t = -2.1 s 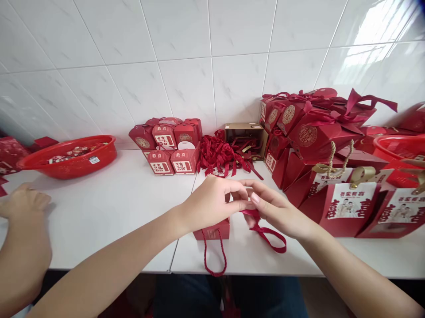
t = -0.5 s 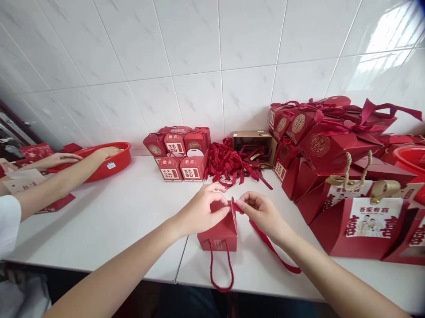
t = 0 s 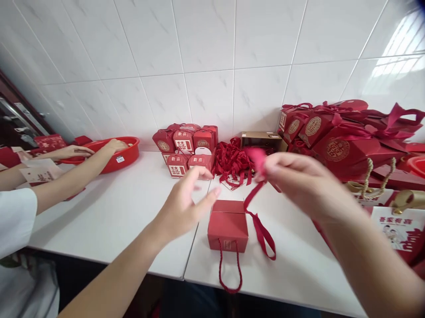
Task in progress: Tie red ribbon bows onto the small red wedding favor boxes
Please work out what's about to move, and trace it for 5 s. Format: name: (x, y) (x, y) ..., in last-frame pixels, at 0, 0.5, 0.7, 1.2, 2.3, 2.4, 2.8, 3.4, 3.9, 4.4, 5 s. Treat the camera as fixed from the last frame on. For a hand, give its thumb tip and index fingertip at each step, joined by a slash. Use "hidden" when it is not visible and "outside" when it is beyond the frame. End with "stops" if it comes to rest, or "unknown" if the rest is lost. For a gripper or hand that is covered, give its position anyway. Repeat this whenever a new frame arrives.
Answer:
red favor box with rope handle: (228, 226) (225, 234) (226, 234) (228, 235) (229, 240) (230, 240) (234, 230) (232, 229) (243, 229) (241, 230) (239, 234)
red satin ribbon: (256, 216) (218, 213) (218, 213) (217, 213) (221, 223) (221, 224) (230, 212) (233, 211) (238, 214) (234, 212) (238, 211)
left hand: (220, 188)/(214, 182) (204, 208)/(197, 202) (206, 208)/(199, 201) (207, 209)/(200, 201) (208, 209)/(205, 205) (211, 207)/(209, 216) (189, 210)/(187, 211) (212, 212)/(198, 224) (208, 222)/(203, 225) (194, 206)/(196, 193) (185, 196)/(188, 200)
right hand: (268, 167)/(268, 176) (220, 204)/(223, 216) (223, 204)/(225, 214) (221, 205)/(224, 216) (219, 208)/(220, 218) (217, 208)/(216, 216) (255, 214)/(256, 213) (259, 216)/(267, 221) (264, 211)/(269, 213) (265, 205)/(255, 214) (303, 185)/(299, 187)

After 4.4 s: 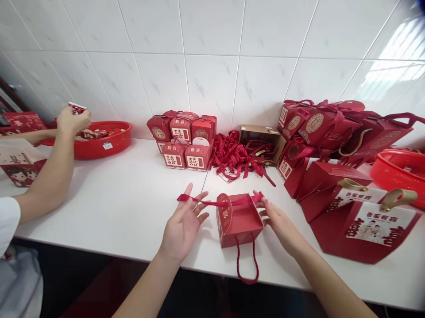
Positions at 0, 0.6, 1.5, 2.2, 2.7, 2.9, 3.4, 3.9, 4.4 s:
red favor box with rope handle: (238, 220) (241, 223) (243, 228) (233, 219) (234, 218) (235, 218) (246, 241) (244, 237) (238, 226)
red satin ribbon: (232, 202) (241, 203) (246, 195) (236, 208) (237, 209) (238, 207) (246, 210) (244, 214) (251, 209)
left hand: (192, 196)/(194, 183) (185, 184)/(187, 189) (237, 175)/(233, 198) (186, 221)/(182, 230) (219, 206)/(213, 216) (209, 217)/(203, 227) (230, 212)/(245, 207) (225, 207)/(232, 214) (216, 205)/(223, 205)
right hand: (263, 197)/(252, 206) (305, 178)/(300, 180) (257, 187)/(239, 189) (282, 220)/(274, 219) (250, 205)/(248, 202) (260, 215)/(275, 222) (237, 213)/(239, 217) (247, 220)/(251, 225) (258, 251)/(257, 189)

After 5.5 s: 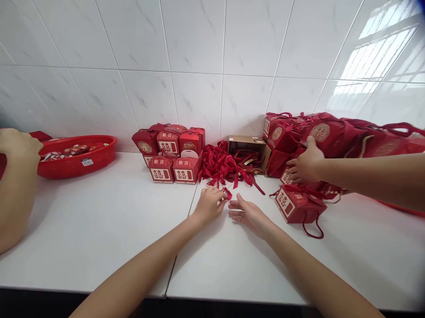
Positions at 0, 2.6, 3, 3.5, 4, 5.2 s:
small red favor box with open flaps: (187, 169) (214, 233) (222, 243) (224, 244) (222, 243) (177, 189)
red satin ribbon: (226, 193) (283, 264) (262, 263) (260, 269) (267, 257) (256, 208)
left hand: (225, 200)/(226, 202) (212, 232)/(218, 208) (214, 240)/(231, 229) (226, 231)/(236, 226) (222, 241)/(232, 228) (202, 178)/(201, 170)
right hand: (233, 194)/(230, 203) (299, 219)/(305, 232) (263, 221)/(271, 238) (257, 230)/(263, 249) (273, 210)/(275, 225) (234, 170)/(229, 168)

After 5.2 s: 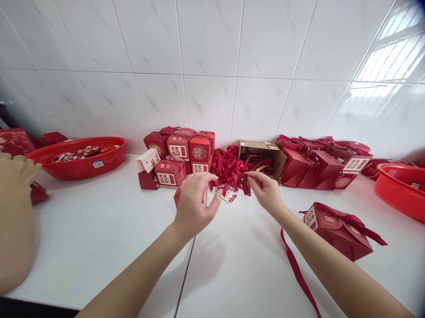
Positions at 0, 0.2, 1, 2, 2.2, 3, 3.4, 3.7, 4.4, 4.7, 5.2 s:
dark red handle strap with stud: (246, 183) (241, 207) (240, 281) hidden hidden (271, 306) (248, 278) (236, 284) (224, 280) (235, 277) (243, 313)
favor box with cartoon couple: (149, 170) (149, 170) (149, 170) (127, 170) (144, 185) (264, 289) (265, 270) (270, 270) (266, 264) (261, 282) (268, 286)
left hand: (217, 189)/(216, 181) (235, 203)/(235, 201) (230, 258)/(234, 260) (120, 162)/(113, 155) unknown
right hand: (249, 179)/(243, 176) (248, 204)/(241, 199) (237, 265)/(229, 264) unknown

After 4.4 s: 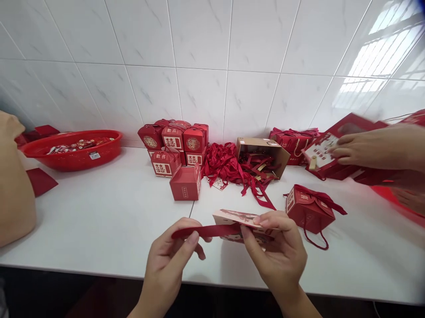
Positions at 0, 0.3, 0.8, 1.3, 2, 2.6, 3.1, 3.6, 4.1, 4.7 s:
dark red handle strap with stud: (207, 231) (216, 229) (219, 243) (216, 245) (223, 256) (221, 253) (220, 251) (222, 247) (223, 230) (328, 140)
favor box with cartoon couple: (244, 227) (238, 239) (238, 236) (236, 230) (240, 230) (238, 233) (232, 238) (231, 236) (239, 236) (314, 159)
left hand: (196, 230)/(203, 231) (196, 243)/(208, 240) (204, 236)/(225, 228) (227, 234)/(236, 233) (221, 260)/(240, 234) (218, 254)/(242, 244) (216, 244)/(235, 243) (216, 237)/(232, 241) (218, 231)/(231, 219) (214, 248)/(218, 225)
right hand: (247, 229)/(262, 228) (259, 228)/(276, 229) (241, 254)/(250, 258) (243, 247)/(249, 251) (247, 248)/(256, 251) (243, 252)/(255, 264) (240, 250)/(250, 257) (237, 248)/(250, 257) (253, 239)/(247, 228) (320, 165)/(324, 170)

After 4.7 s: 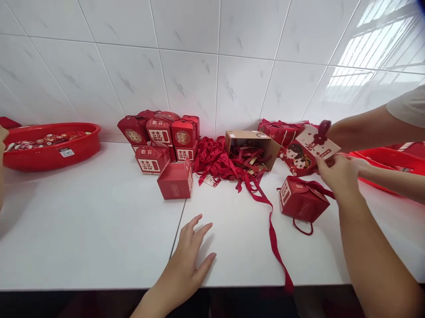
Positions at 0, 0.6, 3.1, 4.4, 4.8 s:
red favor box with rope handle: (303, 201) (300, 201) (227, 202) stops
red satin ribbon: (312, 186) (307, 187) (225, 187) stops
dark red handle strap with stud: (322, 133) (299, 150) stops
favor box with cartoon couple: (307, 152) (293, 168) stops
favor box with cartoon couple: hidden hidden (176, 228) (187, 226) (187, 226)
dark red handle strap with stud: hidden hidden (262, 168) (277, 267) (266, 302)
left hand: (208, 249)/(212, 225) (208, 254)/(213, 231) (166, 221)/(164, 226) unknown
right hand: (314, 158)/(317, 162) (304, 169)/(305, 175) (264, 167)/(266, 165) (286, 232)/(288, 223) (267, 298)/(260, 275)

